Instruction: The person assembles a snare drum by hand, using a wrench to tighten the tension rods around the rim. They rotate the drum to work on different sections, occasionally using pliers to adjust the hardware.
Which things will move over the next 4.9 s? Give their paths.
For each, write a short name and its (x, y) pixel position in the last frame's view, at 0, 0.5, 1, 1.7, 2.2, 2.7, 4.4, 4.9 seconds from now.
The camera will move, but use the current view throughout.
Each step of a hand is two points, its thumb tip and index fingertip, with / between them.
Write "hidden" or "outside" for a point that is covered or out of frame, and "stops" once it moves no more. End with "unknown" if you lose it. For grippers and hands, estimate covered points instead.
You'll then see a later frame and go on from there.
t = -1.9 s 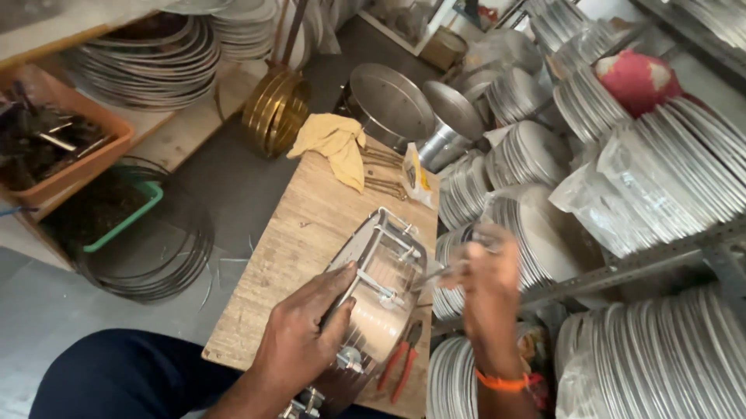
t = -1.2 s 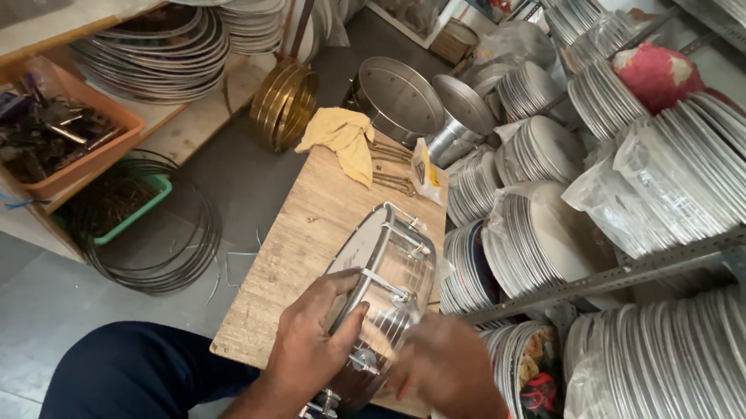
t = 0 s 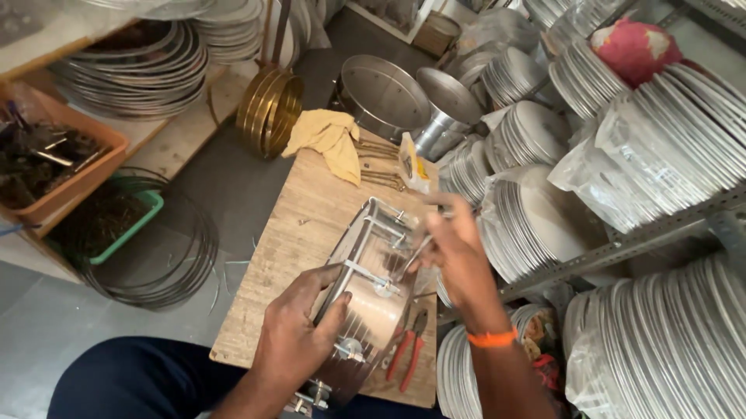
metal snare drum: (364, 297) (368, 289) (371, 297) (369, 299) (366, 309) (346, 310) hidden hidden
steel wrench: (420, 247) (391, 336) (450, 254) (422, 253) hidden hidden hidden hidden
left hand: (343, 296)/(337, 267) (346, 298)/(342, 270) (350, 297)/(344, 272) (347, 300)/(343, 275) (335, 316)/(329, 288) (297, 374)/(285, 351) unknown
right hand: (424, 218)/(414, 207) (386, 342)/(394, 345) (457, 237)/(460, 214) (418, 244)/(415, 227) unknown

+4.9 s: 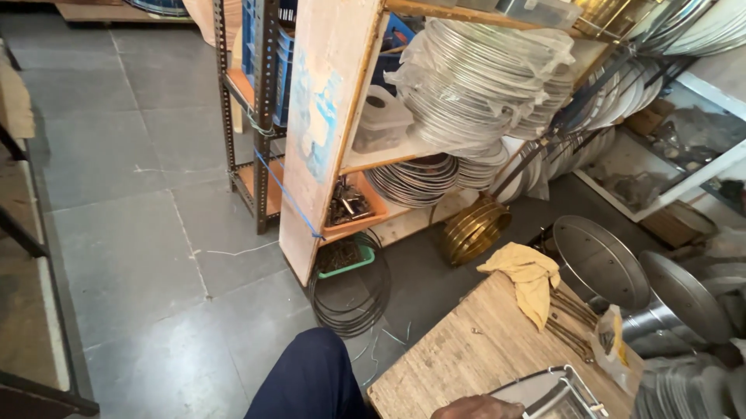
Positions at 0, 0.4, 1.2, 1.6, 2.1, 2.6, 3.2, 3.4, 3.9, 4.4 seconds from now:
metal snare drum: hidden (518, 392) (522, 379) (517, 379) (522, 383) (511, 366) (508, 366) (509, 370) (513, 379) (521, 383)
steel wrench: hidden hidden outside outside outside (521, 365) (522, 362) (485, 415) outside outside

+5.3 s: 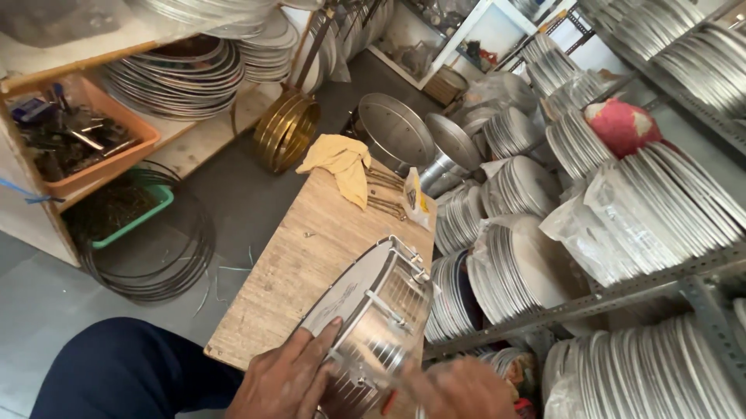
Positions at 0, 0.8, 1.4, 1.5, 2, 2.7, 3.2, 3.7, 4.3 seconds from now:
metal snare drum: (368, 324) (364, 320) (374, 326) (376, 330) (384, 351) (374, 326) (369, 327) stops
steel wrench: (390, 382) (432, 345) (525, 367) (526, 384) (463, 410) (420, 375) (393, 383) (466, 339) (401, 298)
left hand: (328, 365)/(333, 321) (331, 362)/(336, 321) (314, 381)/(328, 329) (313, 388)/(332, 331) (352, 356)/(357, 310) (350, 339)/(352, 301) (350, 345)/(362, 305) (345, 349)/(350, 306) (349, 348)/(343, 326)
right hand: (426, 383)/(421, 361) (428, 351)/(435, 336) (554, 373)/(558, 365) (557, 388)/(556, 382) (487, 399)/(481, 386) (436, 410)/(430, 402) (376, 405)/(387, 392) (496, 335)/(500, 317) (423, 305)/(413, 293)

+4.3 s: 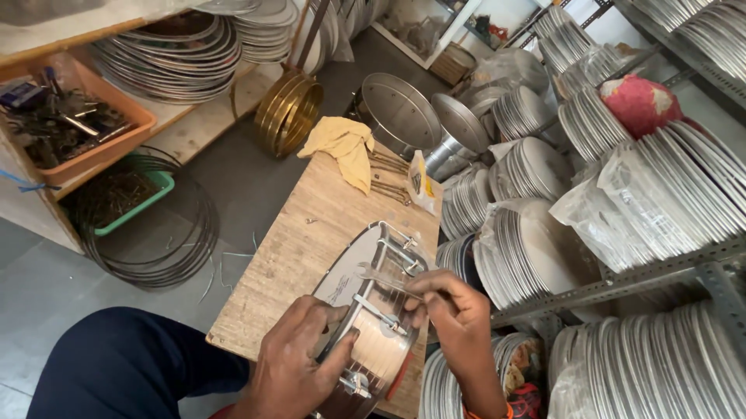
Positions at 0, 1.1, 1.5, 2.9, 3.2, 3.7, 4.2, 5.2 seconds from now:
metal snare drum: (367, 317) (369, 319) (372, 315) (375, 309) (373, 318) (378, 316) (376, 323) (377, 340)
steel wrench: (402, 287) (433, 270) (513, 331) (383, 369) (423, 300) (431, 360) (423, 301) (432, 303)
left hand: (348, 336)/(342, 313) (346, 337)/(341, 299) (348, 336)/(350, 289) (350, 337)/(352, 288) (348, 339)/(351, 291) (351, 340)/(354, 292) (351, 342)/(354, 295) (348, 349)/(353, 304)
right hand: (425, 295)/(415, 283) (448, 287)/(454, 261) (537, 335)/(547, 321) (360, 406)/(362, 400) (446, 286)/(462, 252) (445, 380)/(453, 375) (441, 274)/(438, 252) (449, 276)/(445, 252)

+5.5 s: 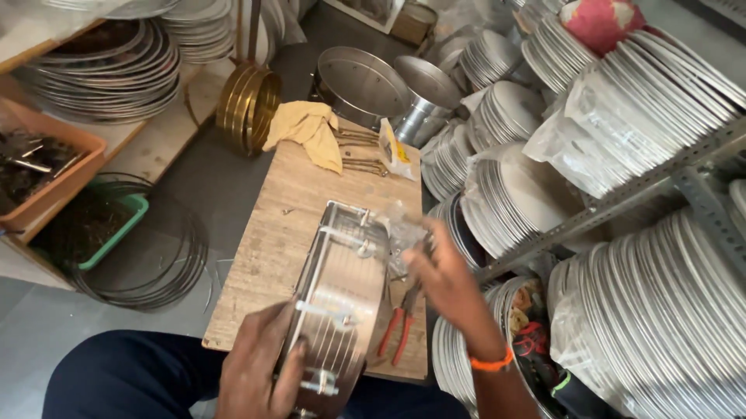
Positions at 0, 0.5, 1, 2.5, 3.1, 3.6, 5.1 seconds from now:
metal snare drum: (338, 305) (348, 295) (354, 294) (349, 273) (340, 269) stops
steel wrench: (417, 242) (394, 296) (394, 287) (415, 314) (407, 310) (374, 323) (394, 291)
left hand: (297, 343)/(293, 300) (304, 377)/(297, 340) (316, 309)/(314, 274) (329, 287)/(325, 254) (326, 284)/(321, 252) stops
right hand: (414, 248)/(419, 215) (384, 305)/(388, 281) (382, 292)/(392, 279) (427, 341)/(435, 338) (405, 349)/(407, 342) (368, 331)/(369, 330) (403, 296)/(407, 294)

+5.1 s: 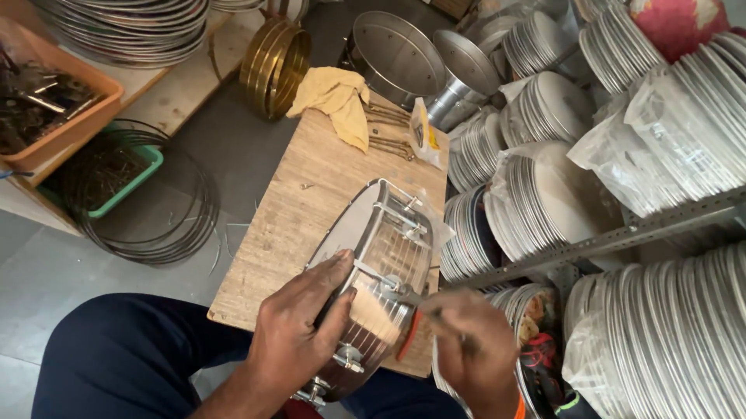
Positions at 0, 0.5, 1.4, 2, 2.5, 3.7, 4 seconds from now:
steel wrench: (429, 312) (430, 256) (444, 254) (430, 314) (465, 304) (425, 322) (450, 270)
right hand: (438, 319)/(444, 317) (454, 223)/(449, 203) (459, 232)/(454, 212) (424, 324)/(430, 314) (486, 302)/(509, 278) (414, 341)/(416, 345) (465, 260)/(466, 253)

